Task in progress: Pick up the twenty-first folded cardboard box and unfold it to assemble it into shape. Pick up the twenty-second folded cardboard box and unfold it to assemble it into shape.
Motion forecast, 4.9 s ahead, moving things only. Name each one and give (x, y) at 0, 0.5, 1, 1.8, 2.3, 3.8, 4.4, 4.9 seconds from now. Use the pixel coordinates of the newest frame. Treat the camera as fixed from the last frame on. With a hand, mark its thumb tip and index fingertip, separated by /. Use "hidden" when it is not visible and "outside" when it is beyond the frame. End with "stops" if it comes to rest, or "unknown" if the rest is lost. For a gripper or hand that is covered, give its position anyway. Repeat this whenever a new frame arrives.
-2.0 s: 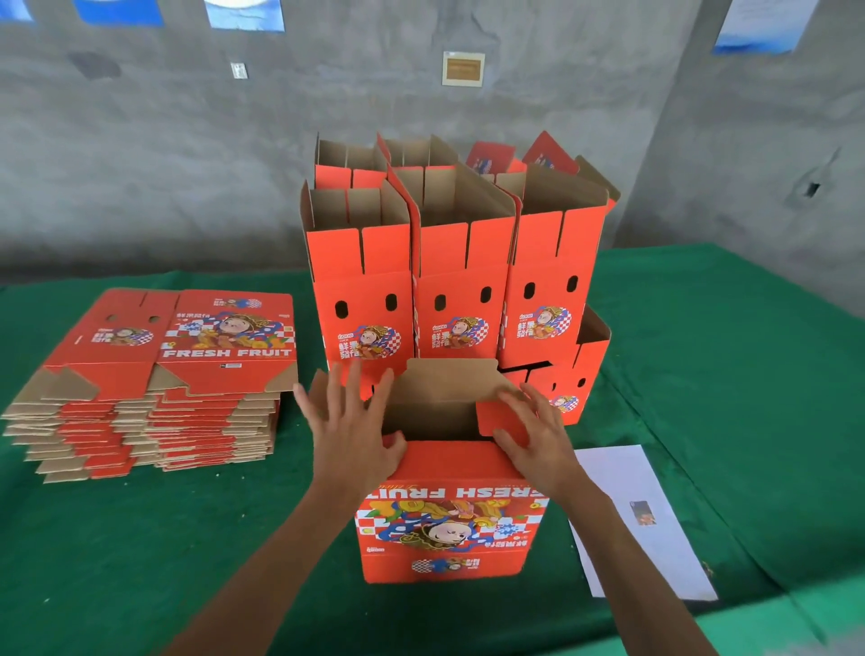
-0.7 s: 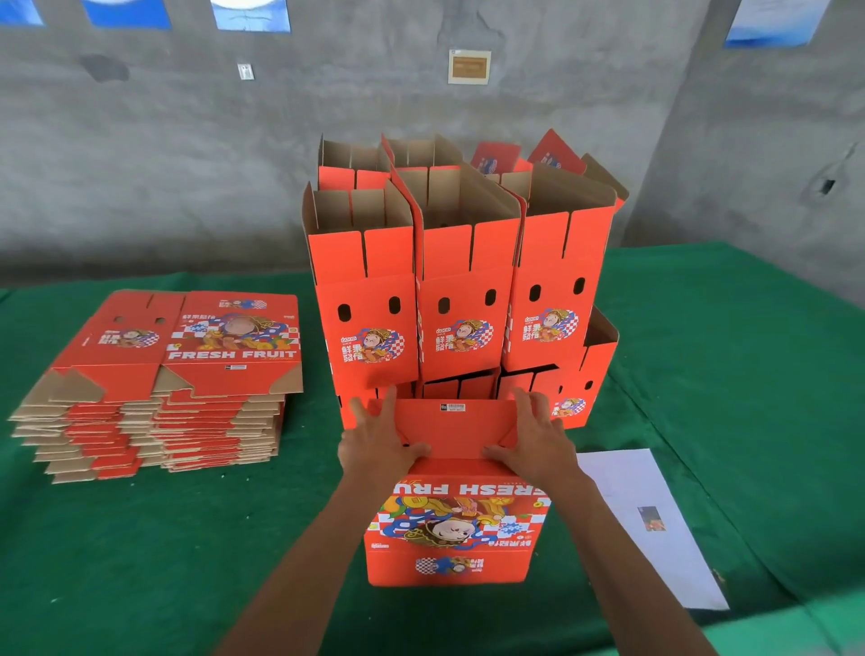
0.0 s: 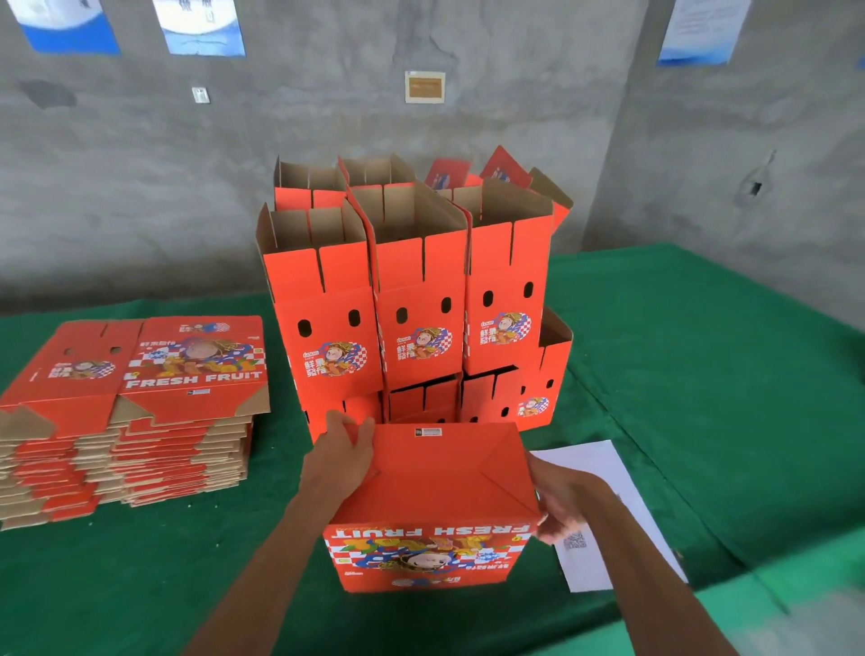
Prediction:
red fruit cardboard box: (432, 503) (512, 499) (741, 378) (591, 244) (588, 256) hidden hidden hidden
red fruit cardboard box: (138, 372) (138, 372) (138, 372) (138, 372) (138, 372) (102, 356) (102, 333) outside
left hand: (369, 420)/(353, 431) (423, 424)/(422, 445) (673, 361)/(677, 334) (612, 299)/(586, 275) (580, 338)/(573, 335) (122, 406)/(60, 394) (92, 397)/(76, 390) outside
right hand: (508, 446)/(513, 507) (611, 437)/(580, 457) (696, 423)/(715, 369) (571, 310)/(567, 286) (578, 309)/(567, 295) (253, 400)/(275, 402) (224, 370)/(246, 352) (171, 285)/(174, 303)

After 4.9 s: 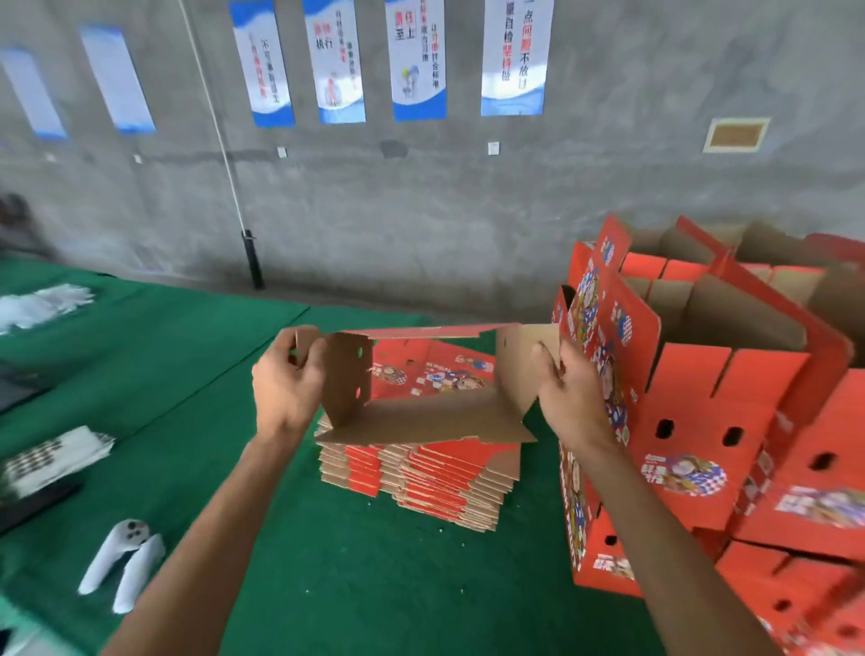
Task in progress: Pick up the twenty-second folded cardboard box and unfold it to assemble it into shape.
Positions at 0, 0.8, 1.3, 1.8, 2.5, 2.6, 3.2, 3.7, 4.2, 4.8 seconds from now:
red fruit cardboard box: (432, 392) outside outside outside outside outside outside outside outside outside
left hand: (318, 344)/(317, 345) (545, 518)/(545, 520) (635, 613)/(661, 599) outside outside/(734, 562) (733, 652)/(704, 531) outside outside/(741, 584) (764, 621)/(706, 586) (760, 625)/(713, 606)
right hand: (538, 347)/(537, 367) outside outside outside outside outside outside outside outside outside

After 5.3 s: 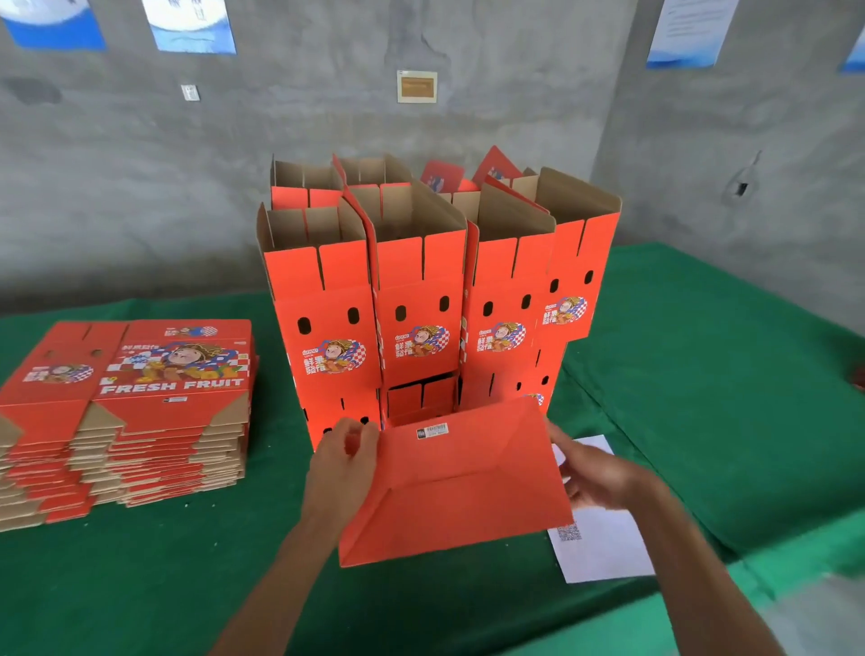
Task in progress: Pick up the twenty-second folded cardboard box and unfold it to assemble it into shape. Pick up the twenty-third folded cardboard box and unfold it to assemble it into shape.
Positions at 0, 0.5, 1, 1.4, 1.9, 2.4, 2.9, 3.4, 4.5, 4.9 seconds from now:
red fruit cardboard box: (453, 480) (647, 438) (704, 347) (657, 308) (585, 298) (562, 292) hidden hidden hidden hidden
red fruit cardboard box: (124, 379) (124, 379) (124, 379) (124, 379) (124, 379) (124, 379) (124, 379) (124, 379) (52, 353) outside
left hand: (370, 423)/(373, 441) (586, 401)/(599, 382) (670, 350)/(660, 332) (664, 345)/(637, 321) (608, 339)/(579, 325) (596, 349)/(570, 335) (595, 362)/(600, 375) (307, 462)/(308, 465) (74, 419)/(48, 411) outside
right hand: (536, 418)/(523, 462) (607, 469)/(623, 420) (659, 416)/(675, 399) (644, 380)/(642, 355) (583, 354)/(573, 340) (552, 336)/(545, 321) (604, 372)/(605, 377) (333, 474)/(331, 472) (215, 391)/(240, 393) (182, 331)/(187, 324)

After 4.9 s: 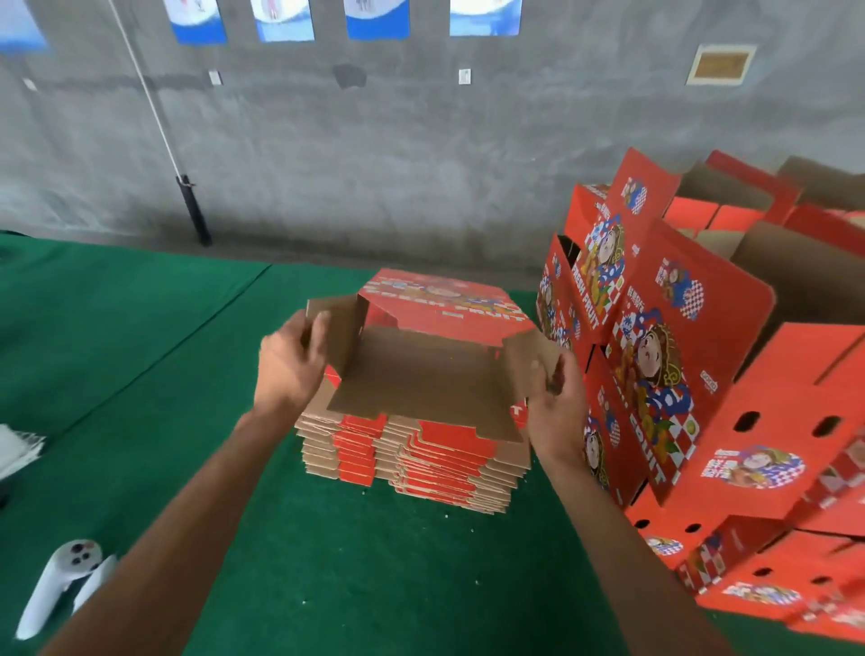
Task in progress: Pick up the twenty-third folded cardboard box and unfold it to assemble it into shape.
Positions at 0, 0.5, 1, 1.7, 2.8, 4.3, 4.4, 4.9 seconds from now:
red fruit cardboard box: (432, 354) (476, 463) outside outside outside outside outside outside
left hand: (320, 315)/(308, 347) (217, 315)/(221, 267) (449, 465)/(473, 452) (727, 576)/(714, 550) outside/(848, 610) outside outside outside
right hand: (539, 362)/(540, 353) (635, 321)/(662, 353) outside outside outside outside outside outside

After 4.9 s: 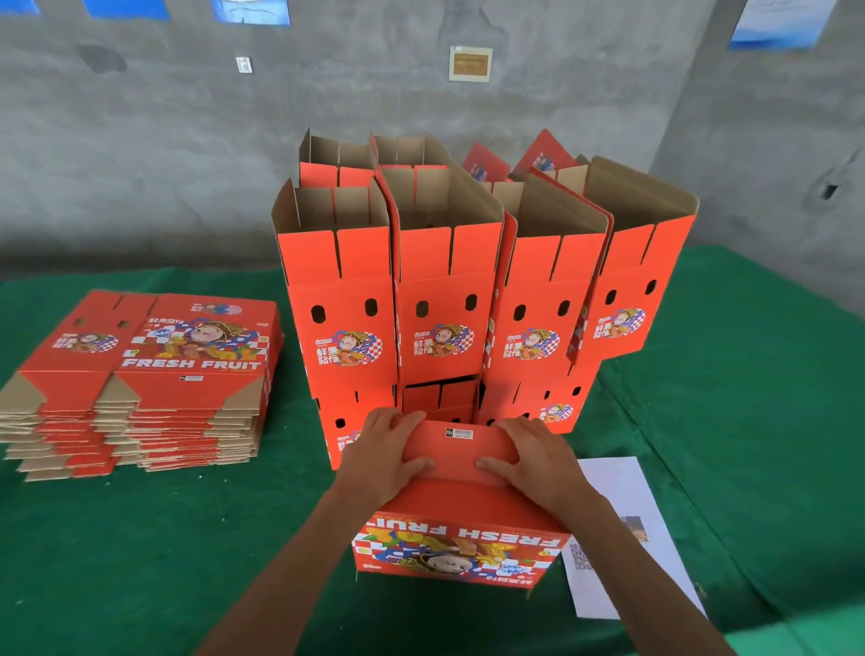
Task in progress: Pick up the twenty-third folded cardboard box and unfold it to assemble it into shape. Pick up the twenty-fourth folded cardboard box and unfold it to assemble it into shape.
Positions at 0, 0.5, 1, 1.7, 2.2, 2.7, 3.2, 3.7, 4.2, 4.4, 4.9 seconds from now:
red fruit cardboard box: (457, 503) (456, 506) (480, 521) (831, 436) (766, 399) (720, 364) (697, 385) stops
red fruit cardboard box: (142, 352) (142, 352) (142, 352) (142, 352) (142, 352) (142, 352) (142, 352) (142, 352) (166, 356) (171, 355) (156, 348)
left hand: (431, 455)/(420, 408) (402, 426)/(390, 425) (399, 432)/(389, 433) (693, 414)/(709, 427) (714, 444)/(678, 426) (671, 407)/(657, 391) (494, 490)/(489, 504) (162, 438)/(155, 425) (110, 378)/(53, 380) (100, 387)/(59, 382) outside
right hand: (478, 459)/(492, 423) (538, 465)/(538, 525) (545, 478)/(537, 531) (691, 517)/(697, 463) (679, 507)/(681, 480) (649, 451)/(647, 420) (536, 505)/(531, 499) (258, 441)/(262, 432) (238, 397)/(263, 396) (229, 390)/(258, 387) (211, 355)/(216, 324)

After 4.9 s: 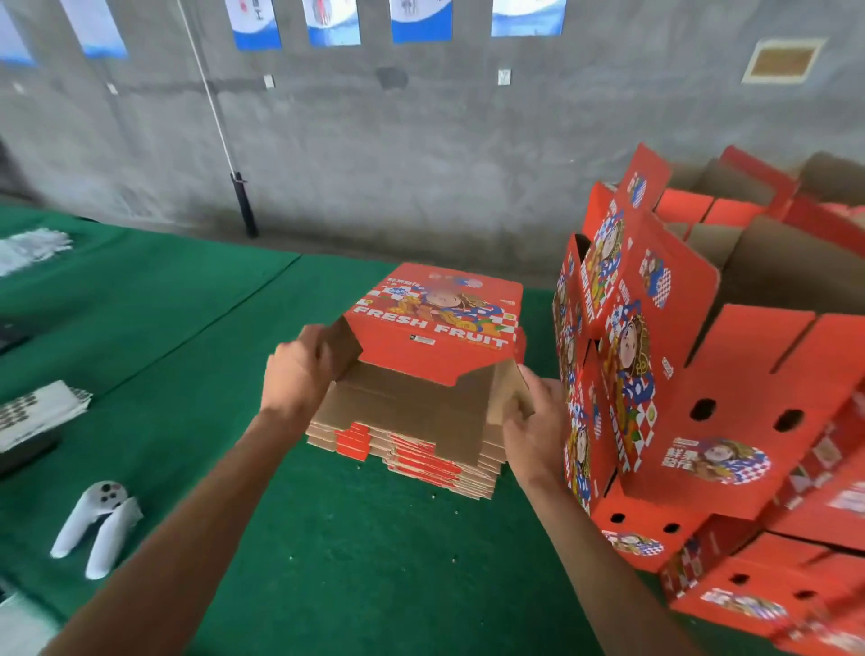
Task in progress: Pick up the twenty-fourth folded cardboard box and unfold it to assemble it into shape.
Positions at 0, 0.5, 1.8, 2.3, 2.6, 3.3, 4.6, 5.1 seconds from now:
red fruit cardboard box: (426, 354) (415, 437) outside outside outside outside outside outside
left hand: (318, 344)/(320, 339) (162, 408)/(170, 378) outside outside outside outside outside outside
right hand: (512, 399)/(524, 364) (687, 431)/(656, 424) outside outside outside outside outside outside

